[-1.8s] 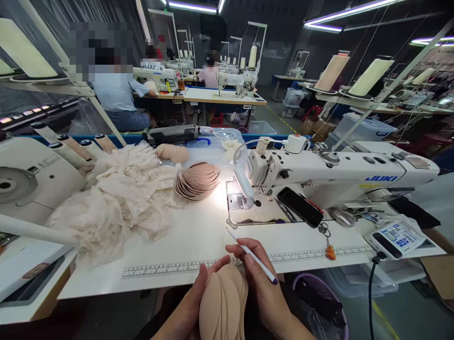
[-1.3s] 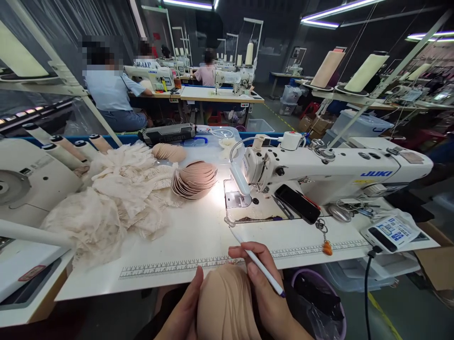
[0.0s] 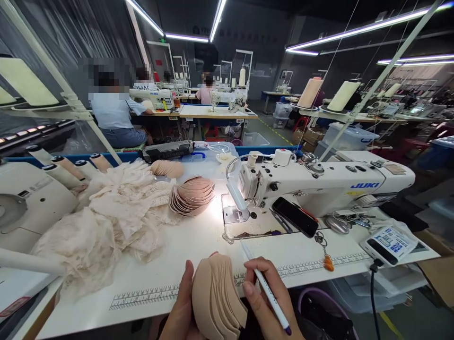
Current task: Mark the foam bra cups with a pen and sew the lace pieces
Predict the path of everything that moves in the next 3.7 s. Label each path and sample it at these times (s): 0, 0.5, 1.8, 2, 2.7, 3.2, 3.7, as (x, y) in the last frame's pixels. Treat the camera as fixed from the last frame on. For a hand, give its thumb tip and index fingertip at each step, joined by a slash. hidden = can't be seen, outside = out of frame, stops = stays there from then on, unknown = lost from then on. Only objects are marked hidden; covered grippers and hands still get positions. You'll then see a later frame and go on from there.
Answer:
white marking pen with purple end: (265, 287) (264, 292) (268, 286) (274, 287) (252, 291) (285, 269) (271, 271)
stack of beige foam bra cups: (218, 297) (220, 294) (238, 309) (237, 302) (227, 280) (218, 291) hidden
left hand: (193, 257)/(215, 256) (191, 255)/(217, 252) (219, 281)/(236, 269) (214, 273)/(230, 260) (215, 262)/(213, 244) (200, 287)/(203, 255) unknown
right hand: (247, 282)/(244, 269) (251, 293)/(245, 277) (265, 296)/(247, 269) (257, 299)/(257, 265) (239, 292)/(241, 291) (279, 259)/(268, 267) (266, 260)/(257, 274)

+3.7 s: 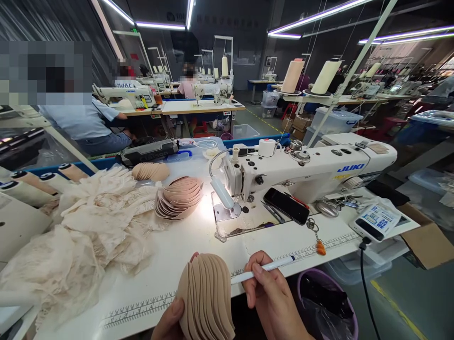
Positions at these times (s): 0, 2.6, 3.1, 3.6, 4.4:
white marking pen with purple end: (262, 269) (255, 285) (259, 284) (255, 288) (254, 293)
right hand: (256, 259)/(249, 274) (247, 278)/(237, 291) (249, 277)/(240, 288) (244, 282)/(234, 294) (241, 288)/(230, 301)

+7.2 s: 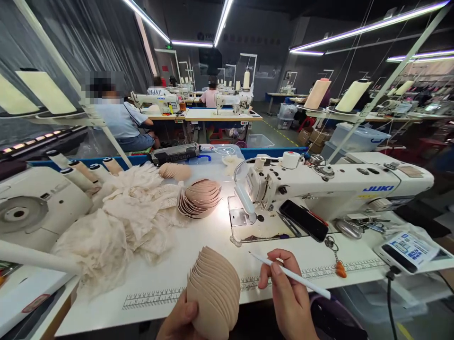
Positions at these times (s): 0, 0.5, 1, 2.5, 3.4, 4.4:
white marking pen with purple end: (289, 274) (269, 267) (273, 271) (274, 278) (278, 278) (272, 286)
stack of beige foam bra cups: (213, 293) (215, 297) (216, 299) (220, 302) (220, 303) (221, 299)
left hand: (195, 299)/(210, 260) (193, 305)/(209, 273) (196, 309)/(208, 267) (203, 312)/(215, 267) (201, 311)/(214, 277) (209, 307)/(223, 265)
right hand: (275, 259)/(265, 258) (264, 256)/(258, 276) (266, 260)/(261, 280) (265, 269)/(256, 288) (268, 271)/(259, 290) (260, 281)/(250, 300)

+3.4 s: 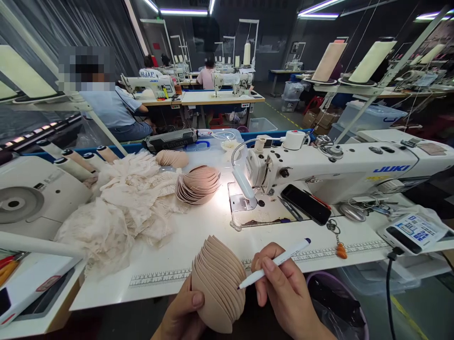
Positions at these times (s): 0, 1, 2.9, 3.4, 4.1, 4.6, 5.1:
white marking pen with purple end: (275, 263) (265, 271) hidden hidden (261, 223) stops
stack of beige foam bra cups: (219, 284) (219, 282) (208, 156) stops
fanned pile of pinkish foam bra cups: (198, 184) (198, 184) (198, 184) (198, 184) (198, 190) (195, 193) (193, 194)
left hand: (199, 292)/(212, 260) (205, 290)/(221, 249) (209, 140)/(205, 139) (167, 187)/(176, 178) (182, 209)/(185, 204) (170, 207)/(180, 200) (172, 207)/(176, 210)
right hand: (264, 256)/(256, 273) (256, 266)/(247, 283) unknown

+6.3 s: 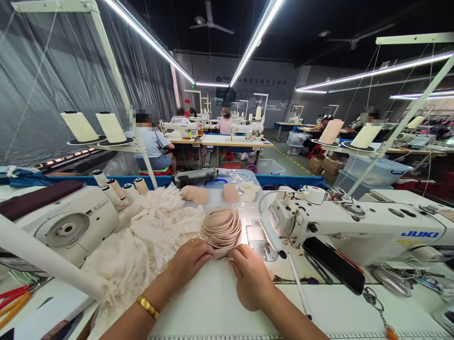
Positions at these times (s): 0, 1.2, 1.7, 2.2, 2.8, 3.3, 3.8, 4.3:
fanned pile of pinkish foam bra cups: (221, 231) (225, 235) (226, 239) (227, 239) (226, 237) (226, 227) stops
small stack of beige foam cups: (245, 296) (245, 296) (245, 296) (245, 296) (245, 296) (245, 296) (273, 304) (253, 292)
small stack of beige foam cups: hidden hidden hidden hidden hidden (218, 272) (214, 314) (203, 296)
left hand: (209, 253)/(212, 254) (211, 272)/(216, 265) (206, 266)/(214, 269) (201, 265)/(215, 265) (206, 255)/(208, 264) (194, 266)/(200, 277) (194, 306)/(194, 318) (186, 310)/(194, 268)
right hand: (238, 261)/(231, 265) (232, 268)/(228, 276) (262, 259)/(256, 261) unknown

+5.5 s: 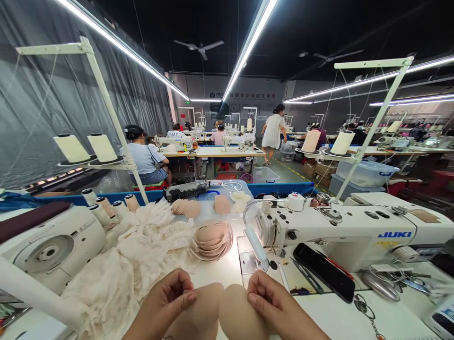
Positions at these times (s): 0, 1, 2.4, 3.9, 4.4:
small stack of beige foam cups: (241, 313) (244, 303) stops
left hand: (197, 288)/(189, 296) (221, 263)/(223, 268) (193, 260)/(194, 268) (194, 226)/(197, 228) (204, 253)/(207, 226)
right hand: (248, 292)/(252, 299) (257, 281)/(250, 262) (231, 260)/(228, 267) (228, 260)/(230, 261) (245, 275)/(240, 264)

